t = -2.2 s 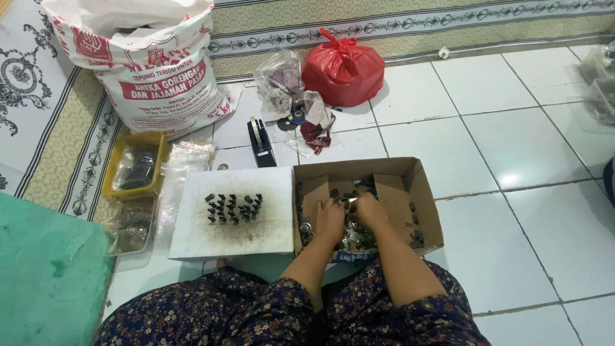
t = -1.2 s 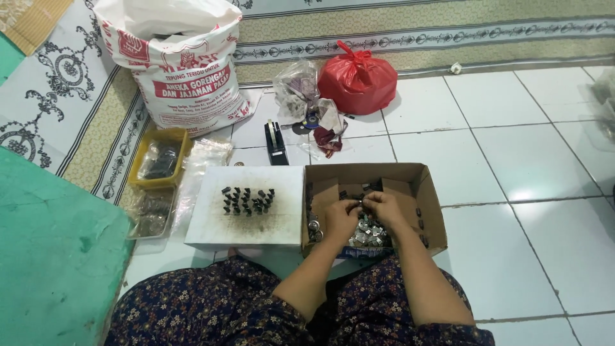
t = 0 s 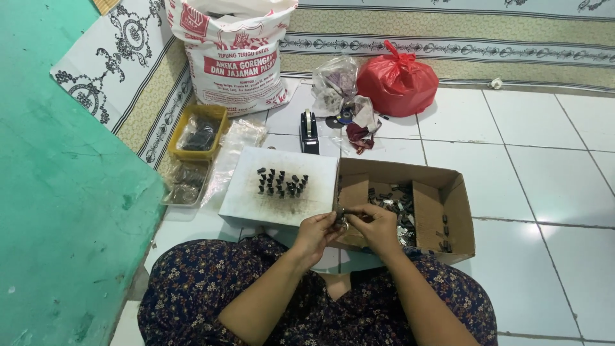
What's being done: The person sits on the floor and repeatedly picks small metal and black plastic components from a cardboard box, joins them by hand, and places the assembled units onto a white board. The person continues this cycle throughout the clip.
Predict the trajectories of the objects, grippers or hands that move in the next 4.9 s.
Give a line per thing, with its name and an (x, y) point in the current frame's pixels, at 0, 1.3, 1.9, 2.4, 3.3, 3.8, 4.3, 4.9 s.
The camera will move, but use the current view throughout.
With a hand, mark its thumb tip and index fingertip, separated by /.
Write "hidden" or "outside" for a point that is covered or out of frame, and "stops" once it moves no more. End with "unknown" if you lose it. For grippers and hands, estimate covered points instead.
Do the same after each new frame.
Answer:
small black plastic and metal clip: (340, 214) (312, 201) (269, 165) (257, 169) (254, 181) stops
left hand: (336, 213)/(341, 216) (310, 198)/(308, 195) (266, 163)/(265, 161) (251, 158)/(250, 151) (302, 184)/(304, 169) (378, 225)/(380, 221) (364, 225)/(372, 215) (378, 211)/(377, 204)
right hand: (349, 215)/(347, 207) (312, 203)/(313, 199) (268, 166)/(269, 163) (267, 162)/(269, 160) (385, 180)/(387, 176) (396, 219)/(396, 211) (384, 213)/(379, 207) (394, 212)/(391, 206)

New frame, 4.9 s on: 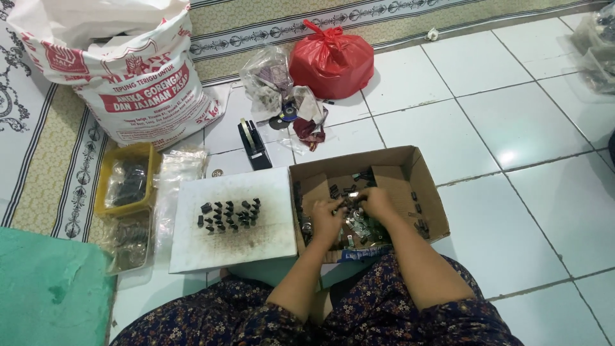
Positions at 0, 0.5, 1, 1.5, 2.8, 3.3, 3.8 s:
small black plastic and metal clip: hidden (335, 202) (333, 196) (324, 203) (308, 231) (311, 233) (320, 243)
metal ring tool: (307, 230) hidden hidden hidden (311, 243) (308, 239) (306, 234)
left hand: (346, 209)/(343, 202) (335, 206)/(331, 203) (333, 206)/(328, 202) (330, 205)/(326, 201) (306, 231)/(308, 229) (310, 233)/(309, 230) (317, 241)/(317, 238)
right hand: (363, 204)/(358, 198) (358, 213)/(352, 208) (338, 211)/(339, 212) (336, 198)/(337, 196) (318, 231)/(318, 220) (318, 237)/(312, 230) (325, 248)/(320, 236)

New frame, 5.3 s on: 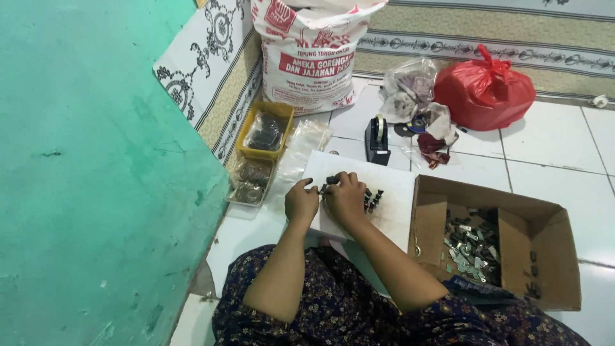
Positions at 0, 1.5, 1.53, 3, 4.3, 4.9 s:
small black plastic and metal clip: hidden hidden hidden hidden (438, 217) (436, 236)
left hand: (314, 187)/(310, 181) (436, 224)/(438, 229) (432, 222)/(433, 223) (411, 223)/(414, 214) (445, 225)/(437, 215) (440, 239)/(434, 231)
right hand: (329, 194)/(329, 195) (435, 237)/(436, 241) (436, 237)/(436, 240) (463, 233)/(464, 229) (457, 226)/(459, 218) (442, 239)/(439, 236)

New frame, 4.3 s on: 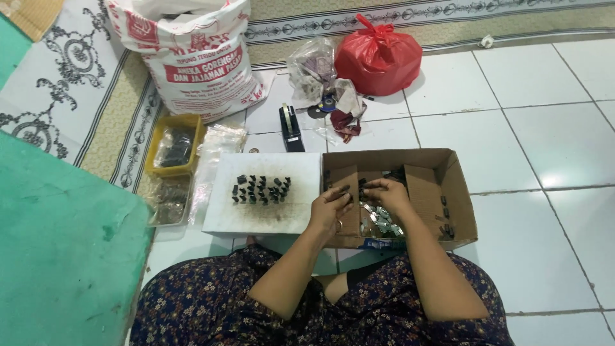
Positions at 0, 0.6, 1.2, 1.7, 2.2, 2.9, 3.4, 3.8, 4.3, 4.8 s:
small black plastic and metal clip: (345, 189) (340, 207) (324, 204) (327, 213) (324, 217) (314, 225) (284, 188) (280, 173) stops
left hand: (350, 195)/(346, 187) (342, 210)/(338, 204) (327, 206)/(323, 204) (323, 212)/(327, 214) (321, 214)/(325, 216) (310, 220)/(312, 221) (282, 183)/(283, 184) (259, 170)/(260, 163) (261, 171)/(261, 164) (305, 182)/(305, 172)
right hand: (363, 193)/(367, 185) (344, 210)/(345, 207) (369, 198)/(365, 194) (330, 210)/(333, 205) (328, 217)/(328, 215) (310, 228)/(311, 222) (280, 193)/(284, 185) (284, 172)/(284, 168) (289, 171)/(289, 168) (386, 181)/(387, 174)

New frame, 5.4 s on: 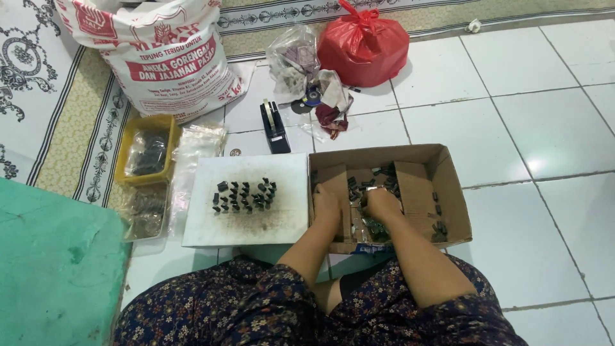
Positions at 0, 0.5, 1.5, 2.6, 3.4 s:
small black plastic and metal clip: hidden hidden (322, 210) (333, 216) (339, 220)
left hand: (328, 209)/(324, 206) (332, 198)/(327, 192) (328, 217)/(325, 209) (335, 225)/(328, 216) (336, 226)/(332, 220)
right hand: (366, 210)/(369, 207) (364, 208)/(366, 208) (369, 204)/(364, 202) (337, 216)/(338, 208) (341, 222)/(340, 220)

